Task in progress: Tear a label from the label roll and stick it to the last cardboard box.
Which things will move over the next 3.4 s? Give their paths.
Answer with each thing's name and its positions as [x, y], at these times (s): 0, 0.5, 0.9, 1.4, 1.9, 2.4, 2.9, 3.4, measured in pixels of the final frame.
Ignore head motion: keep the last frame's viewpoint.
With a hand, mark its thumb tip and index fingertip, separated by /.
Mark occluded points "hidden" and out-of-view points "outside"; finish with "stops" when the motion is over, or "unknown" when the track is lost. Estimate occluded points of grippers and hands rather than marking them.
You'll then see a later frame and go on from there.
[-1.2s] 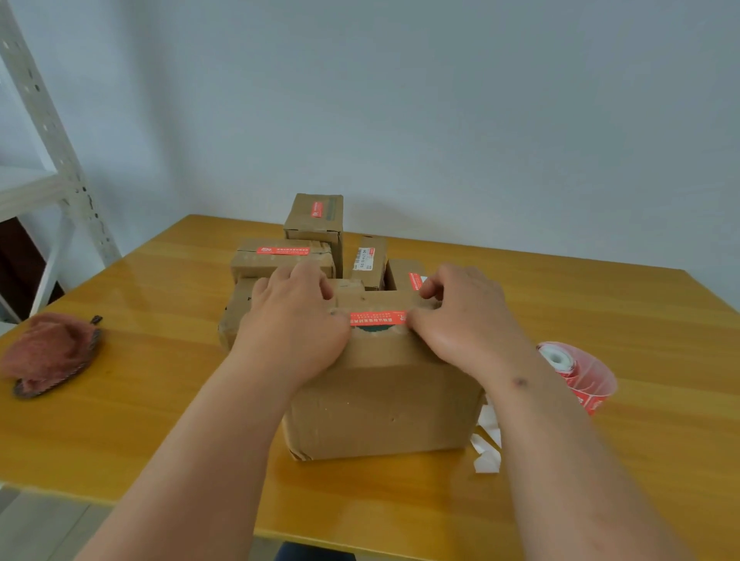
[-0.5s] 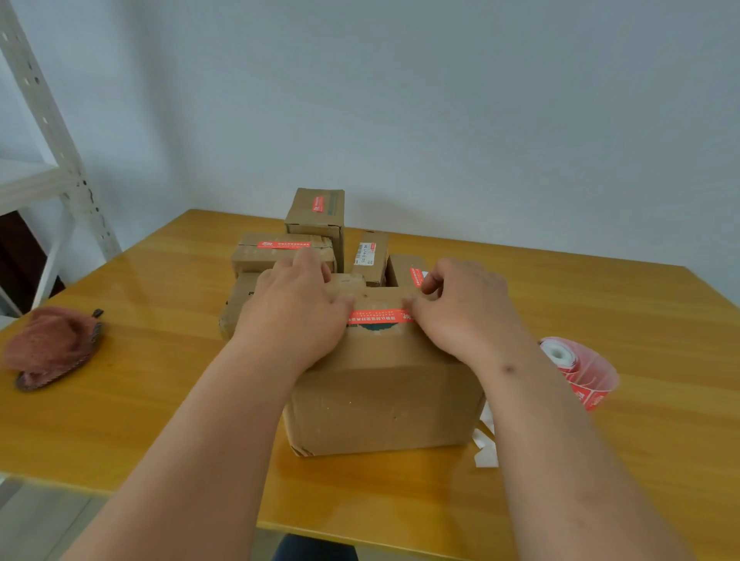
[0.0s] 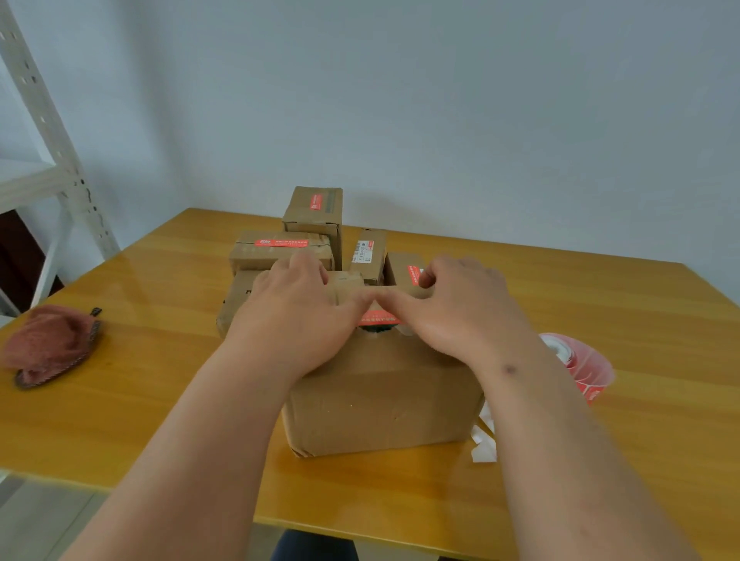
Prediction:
large cardboard box with dark tape and red label: [382, 369] [382, 369] [382, 369] [384, 369] [395, 360] [377, 390] [374, 339] [419, 211]
left hand: [363, 281]/[326, 276] [339, 287]/[330, 264] [357, 303]/[331, 271] [324, 337]/[297, 321] [269, 308]/[260, 316] [303, 349]/[285, 332] [313, 304]/[298, 279] [373, 198]/[343, 151]
right hand: [377, 288]/[417, 283] [417, 288]/[419, 281] [403, 306]/[414, 292] [441, 381]/[452, 294] [507, 319]/[496, 303] [445, 402]/[444, 348] [421, 345]/[436, 311] [473, 238]/[496, 194]

